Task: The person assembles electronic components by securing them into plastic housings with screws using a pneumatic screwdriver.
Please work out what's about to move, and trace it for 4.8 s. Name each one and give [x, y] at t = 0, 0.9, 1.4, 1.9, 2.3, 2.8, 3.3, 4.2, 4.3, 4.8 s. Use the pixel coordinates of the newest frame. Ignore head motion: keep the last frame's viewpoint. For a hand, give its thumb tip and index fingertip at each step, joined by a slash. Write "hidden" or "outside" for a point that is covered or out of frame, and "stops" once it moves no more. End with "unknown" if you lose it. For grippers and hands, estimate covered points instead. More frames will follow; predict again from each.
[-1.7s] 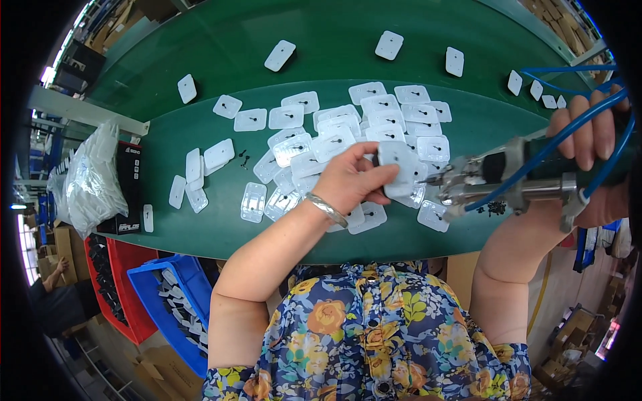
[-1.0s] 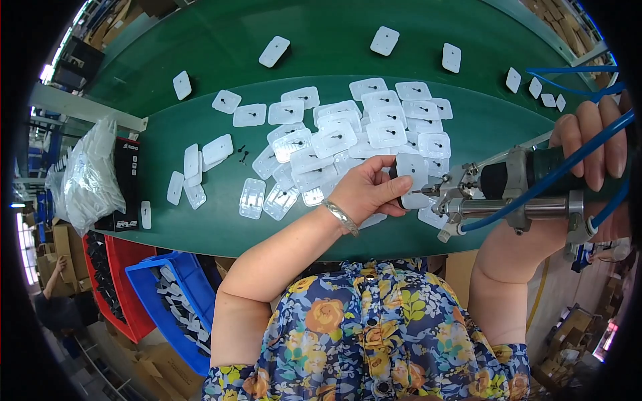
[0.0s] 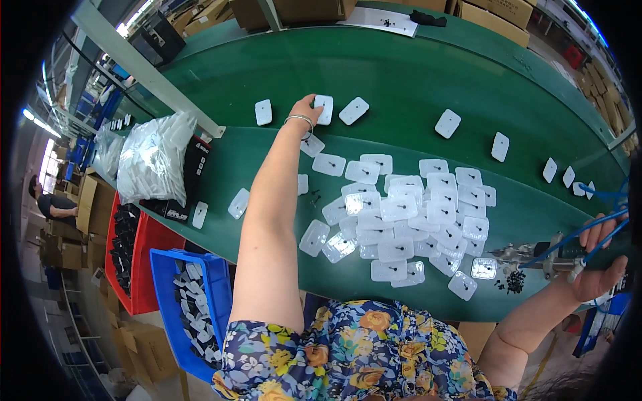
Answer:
green pneumatic screwdriver: [567, 253] [555, 231] [550, 253] [547, 249] [550, 249] [552, 265] [546, 267] [548, 270] [549, 270] [567, 262]
black housing with white cover: [323, 109] [304, 114] stops
black housing with white cover: [353, 110] [425, 215] [447, 262] [451, 262] [442, 254] [448, 250] [455, 255] [458, 257] [461, 258] [449, 213]
left hand: [327, 110]/[321, 98] [432, 220]/[431, 195] [449, 267]/[449, 240] [455, 264]/[450, 243] [443, 258]/[441, 237] [446, 254]/[444, 237] [452, 258]/[449, 241] [455, 258]/[449, 240] [457, 258]/[451, 241] [443, 209]/[438, 186]

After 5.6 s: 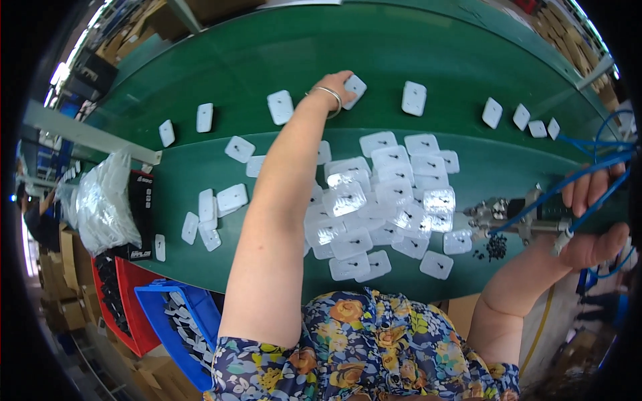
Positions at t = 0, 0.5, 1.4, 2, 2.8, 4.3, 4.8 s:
green pneumatic screwdriver: [552, 208] [539, 233] [526, 254] [533, 261] [537, 258] [620, 206] [621, 206]
black housing with white cover: [353, 91] [417, 249] [421, 267] [412, 253] [404, 248] [418, 260] [418, 255]
left hand: [359, 94]/[355, 75] [420, 241]/[417, 211] [421, 254]/[422, 229] [412, 236]/[410, 216] [405, 231]/[398, 206] [389, 246]/[390, 223] [387, 239]/[389, 218]

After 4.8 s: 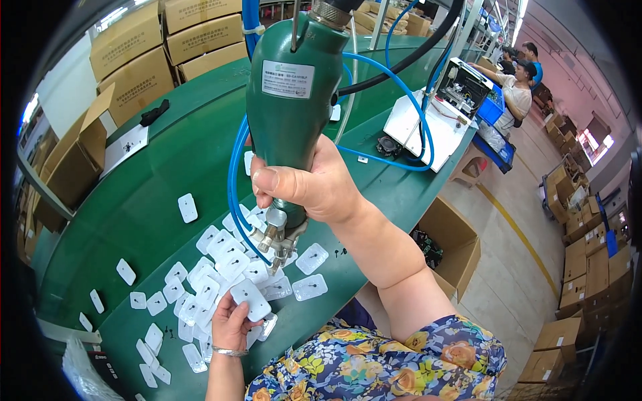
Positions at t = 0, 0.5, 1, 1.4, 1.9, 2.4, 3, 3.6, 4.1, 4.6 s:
green pneumatic screwdriver: [288, 130] [293, 170] [284, 197] [274, 234] [255, 254] [256, 251] [257, 256] [297, 205] [264, 201] [256, 215]
black housing with white cover: [250, 300] [253, 302] [257, 294] [259, 285] [257, 287] [251, 289] [256, 290] [149, 257] [138, 264] [138, 264]
black housing with white cover: [188, 208] [188, 208] [188, 208] [188, 208] [188, 208] [188, 208] [188, 208] [188, 208] [169, 230] [242, 274]
left hand: [249, 303]/[246, 288] [260, 304]/[253, 287] [267, 292]/[262, 278] [270, 278]/[268, 268] [269, 279]/[268, 270] [262, 285]/[255, 274] [270, 285]/[265, 272] [164, 249]/[156, 242] [184, 223]/[172, 214] [252, 270]/[241, 254]
right hand: [260, 180]/[261, 152] [285, 154]/[265, 146] [297, 157]/[256, 129] [281, 183]/[247, 140] [262, 217]/[227, 161] [284, 224]/[245, 171] [274, 219]/[241, 165] [364, 132]/[312, 107] [311, 143]/[265, 105] [290, 174]/[250, 122]

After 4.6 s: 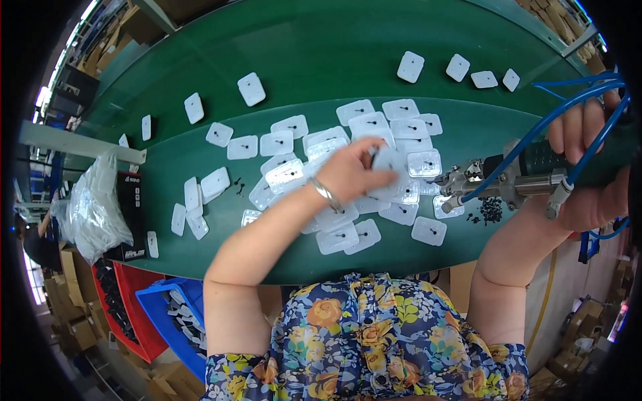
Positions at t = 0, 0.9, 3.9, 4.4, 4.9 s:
green pneumatic screwdriver: [540, 160] [533, 190] hidden hidden hidden
black housing with white cover: [388, 172] [401, 214] [403, 198] [411, 197] [387, 190]
left hand: [396, 173]/[389, 147] [414, 215]/[412, 196] [405, 199]/[401, 179] [414, 198]/[409, 176] [396, 190]/[386, 168]

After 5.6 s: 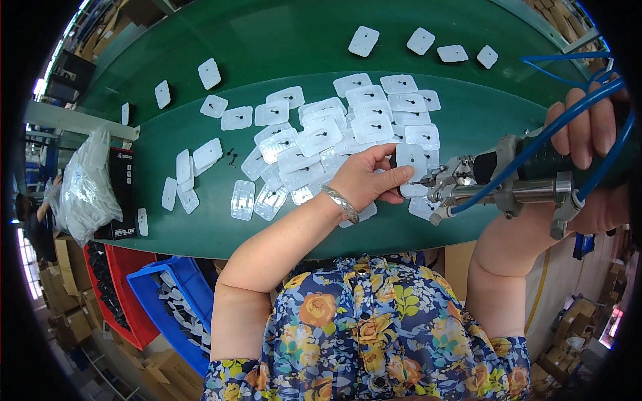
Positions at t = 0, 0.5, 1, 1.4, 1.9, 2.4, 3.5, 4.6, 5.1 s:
green pneumatic screwdriver: [537, 158] [528, 164] [555, 149] [544, 110] [551, 105] [537, 133] hidden hidden [545, 140]
black housing with white cover: [411, 169] [417, 177] [274, 56] [223, 70] stops
black housing with white cover: [363, 41] [363, 41] [363, 41] [350, 20] [397, 43] [401, 182] [378, 166] [390, 158] [382, 169]
left hand: [415, 172]/[410, 152] [423, 177]/[419, 158] [282, 60]/[272, 48] [359, 45]/[346, 26] [394, 71]/[385, 53] [408, 184]/[407, 163] [386, 169]/[383, 146] [393, 158]/[385, 140] [387, 174]/[380, 146]

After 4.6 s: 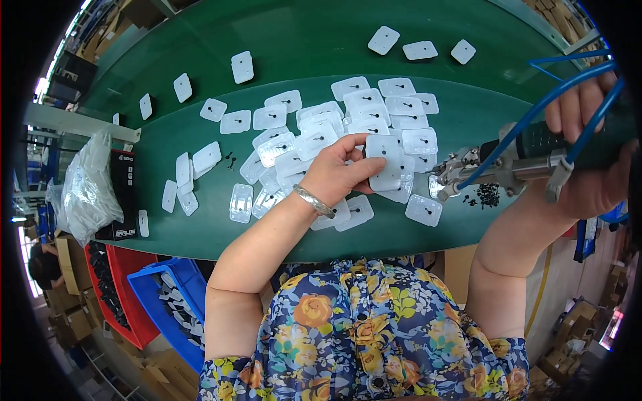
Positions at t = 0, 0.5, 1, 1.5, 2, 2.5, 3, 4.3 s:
green pneumatic screwdriver: hidden [539, 145] [535, 139] [529, 158] [542, 161] [551, 184] [599, 150] [536, 161]
black housing with white cover: [383, 162] [377, 173] [211, 225] [202, 226] stops
left hand: [388, 162]/[380, 144] [381, 178]/[376, 150] [217, 227]/[205, 208] [344, 212]/[342, 182] [432, 192]/[441, 181] [429, 213]/[436, 203] [402, 207]/[407, 201] [405, 235]/[404, 230]

